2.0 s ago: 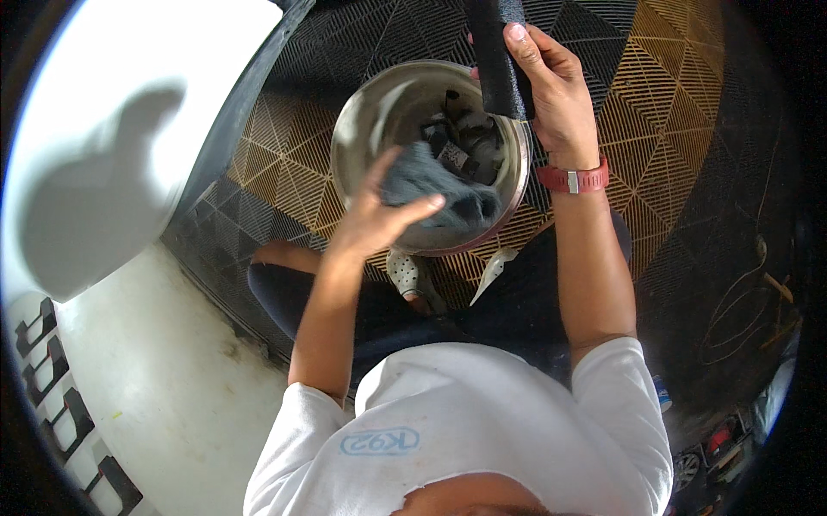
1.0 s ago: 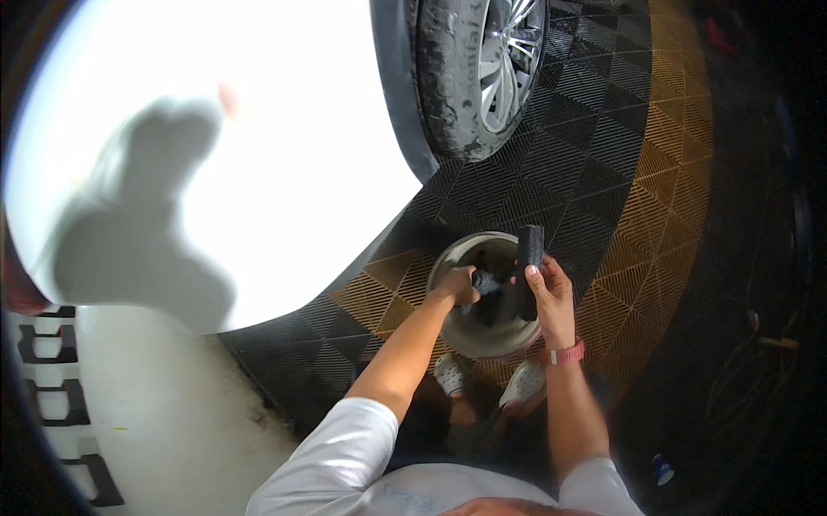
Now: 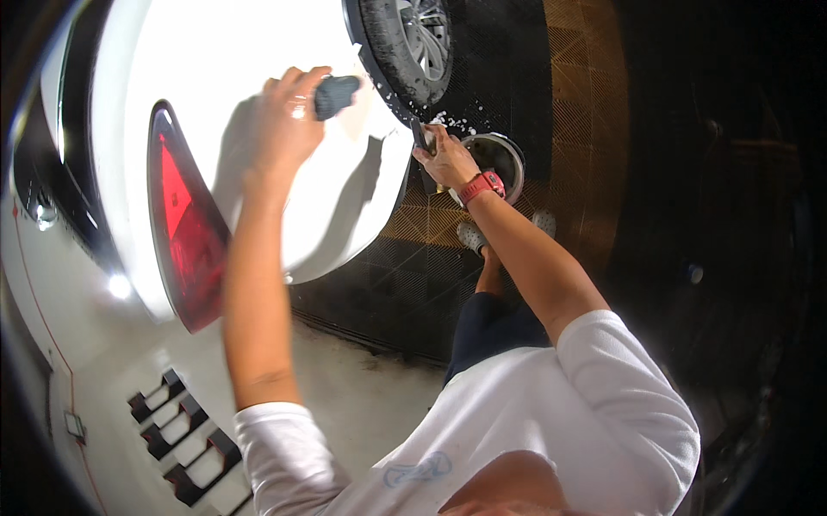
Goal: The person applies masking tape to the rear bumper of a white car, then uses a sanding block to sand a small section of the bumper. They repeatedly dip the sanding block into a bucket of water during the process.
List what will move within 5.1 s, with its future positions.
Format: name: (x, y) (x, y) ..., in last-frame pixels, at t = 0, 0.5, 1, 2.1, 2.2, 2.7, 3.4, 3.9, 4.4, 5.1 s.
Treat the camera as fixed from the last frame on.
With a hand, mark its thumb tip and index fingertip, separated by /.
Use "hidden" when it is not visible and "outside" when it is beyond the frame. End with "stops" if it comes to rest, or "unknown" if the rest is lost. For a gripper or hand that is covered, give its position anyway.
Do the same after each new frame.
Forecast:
grey cloth: (335, 95) (266, 144) (278, 151) (276, 141) (279, 138) (271, 133) (278, 139) stops
black sanding block: (424, 150) (381, 150) (359, 139) (350, 152) (356, 141) (361, 114) (370, 114) (356, 143) (374, 132) (379, 136)
left hand: (311, 102)/(326, 72) (234, 136)/(266, 119) (256, 146)/(308, 128) (250, 149)/(291, 121) (251, 146)/(292, 116) (245, 141)/(278, 110) (252, 145)/(282, 117) stops
right hand: (415, 152)/(429, 126) (375, 143)/(396, 122) (348, 132)/(369, 119) (350, 144)/(367, 130) (357, 131)/(373, 119) (360, 108)/(377, 98) (362, 114)/(380, 102) (360, 136)/(374, 122) (370, 128)/(384, 115) (371, 132)/(386, 118)

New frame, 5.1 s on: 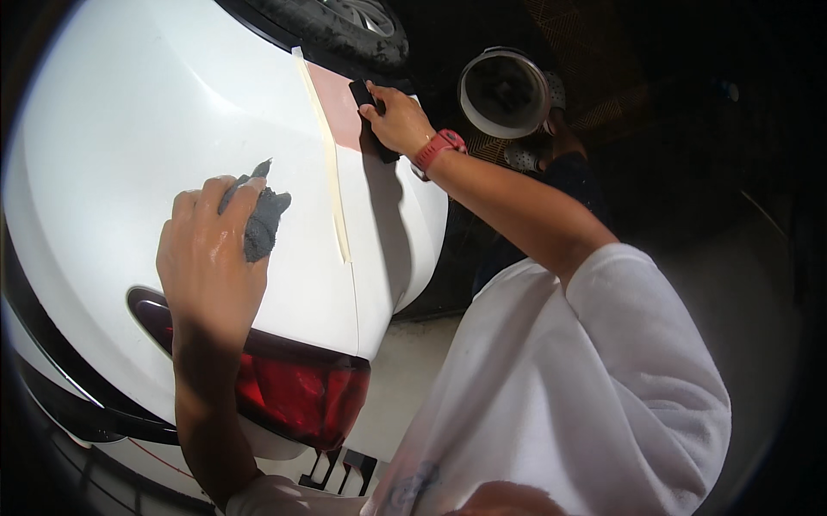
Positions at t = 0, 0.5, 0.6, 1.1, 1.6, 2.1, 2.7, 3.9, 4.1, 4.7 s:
black sanding block: (372, 120) (358, 146) (362, 175) (350, 124) (350, 146) (354, 154) (331, 108) (342, 140) (349, 121) (361, 121)
left hand: (242, 249)/(251, 187) (240, 244)/(251, 189) (246, 248)/(258, 194) (254, 237)/(261, 195) stops
right hand: (362, 123)/(365, 97) (354, 146)/(358, 116) (352, 162)/(355, 126) (341, 122)/(346, 97) (342, 144)/(347, 114) (340, 142)/(344, 110) (323, 105)/(330, 82) (339, 134)/(342, 104) (345, 114)/(351, 89) (349, 108)/(361, 92)

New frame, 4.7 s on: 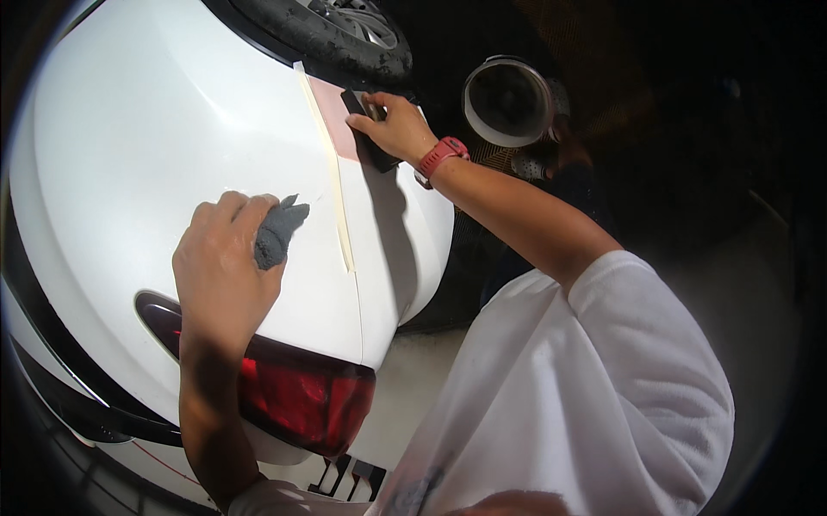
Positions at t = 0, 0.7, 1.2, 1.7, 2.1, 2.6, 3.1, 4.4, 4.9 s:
black sanding block: (370, 129) (374, 171) (383, 134) (367, 148) (360, 155) (361, 158) (348, 122) (363, 176) (364, 153)
left hand: (266, 241)/(267, 202) (267, 244)/(268, 209) (259, 242)/(267, 204) (250, 238)/(257, 205) (254, 240)/(255, 210) (259, 243)/(260, 213) stops
right hand: (358, 115)/(370, 99) (368, 162)/(371, 133) (374, 132)/(379, 109) (362, 148)/(368, 122) (356, 155)/(363, 127) (353, 146)/(361, 123) (339, 118)/(348, 96) (350, 161)/(358, 131) (358, 146)/(363, 119)

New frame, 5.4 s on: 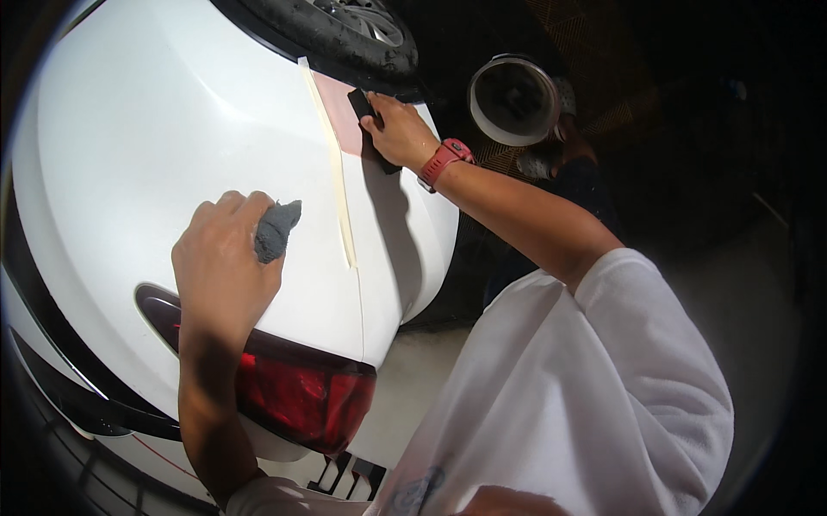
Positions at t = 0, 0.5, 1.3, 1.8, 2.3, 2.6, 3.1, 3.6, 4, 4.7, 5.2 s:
black sanding block: (372, 129) (374, 175) (383, 191) (363, 149) (356, 133) (353, 129) (344, 128) (357, 159) (366, 180) (367, 139) (373, 187)
right hand: (361, 129)/(366, 109) (371, 173)/(373, 144) (376, 178)/(379, 147) (358, 141)/(364, 117) (347, 135)/(356, 111) (344, 131)/(352, 106) (338, 125)/(348, 102) (343, 144)/(350, 118) (354, 165)/(360, 137) (361, 134)/(364, 110) (369, 176)/(369, 143)

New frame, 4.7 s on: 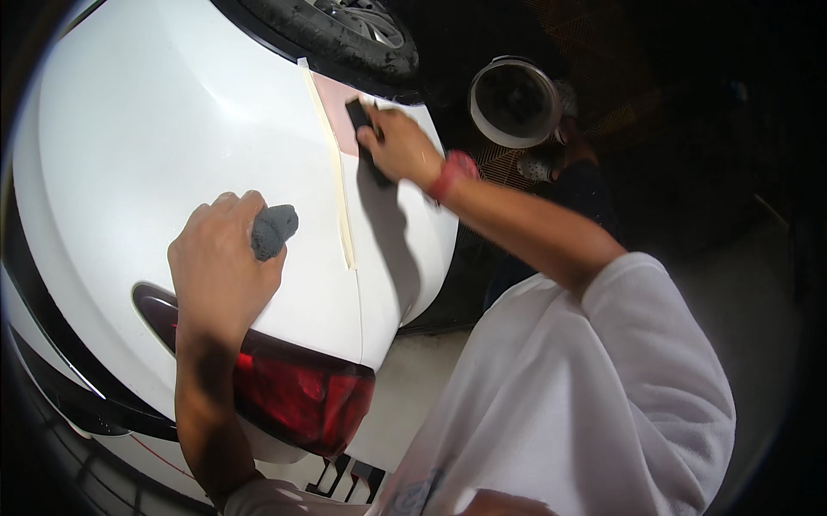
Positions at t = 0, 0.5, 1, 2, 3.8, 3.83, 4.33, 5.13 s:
black sanding block: (368, 138) (374, 186) (367, 150) (375, 142) (358, 178) (357, 165) (374, 130) (379, 159)
left hand: (266, 234)/(251, 222) (268, 236)/(253, 225) (267, 234)/(251, 224) (272, 233)/(256, 223) (265, 239)/(266, 216) (266, 236)/(266, 214) (252, 229)/(250, 206) (257, 237)/(254, 210)
right hand: (362, 133)/(366, 109) (371, 175)/(371, 143) (363, 150)/(368, 121) (370, 140)/(374, 113) (348, 167)/(354, 139) (348, 157)/(354, 129) (362, 129)/(368, 106) (376, 160)/(380, 130)

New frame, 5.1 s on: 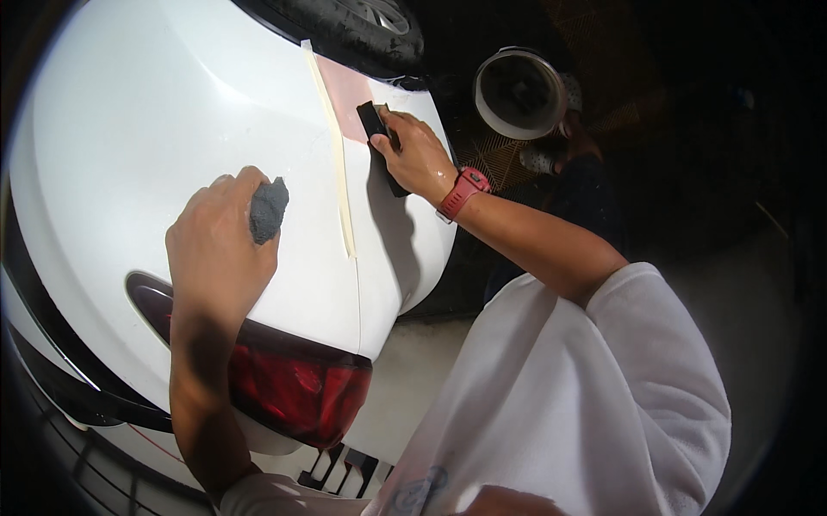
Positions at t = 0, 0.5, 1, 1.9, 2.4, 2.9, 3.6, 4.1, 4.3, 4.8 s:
black sanding block: (381, 147) (387, 184) (381, 167) (381, 120) (359, 139) (359, 148) (358, 139) (344, 106) (341, 120) (372, 162)
right hand: (378, 147)/(382, 117) (385, 173)/(387, 140) (379, 160)/(382, 128) (372, 117)/(378, 96) (356, 133)/(363, 105) (348, 137)/(357, 107) (342, 126)/(351, 102) (331, 95)/(343, 77) (336, 116)/(347, 91) (361, 151)/(367, 124)

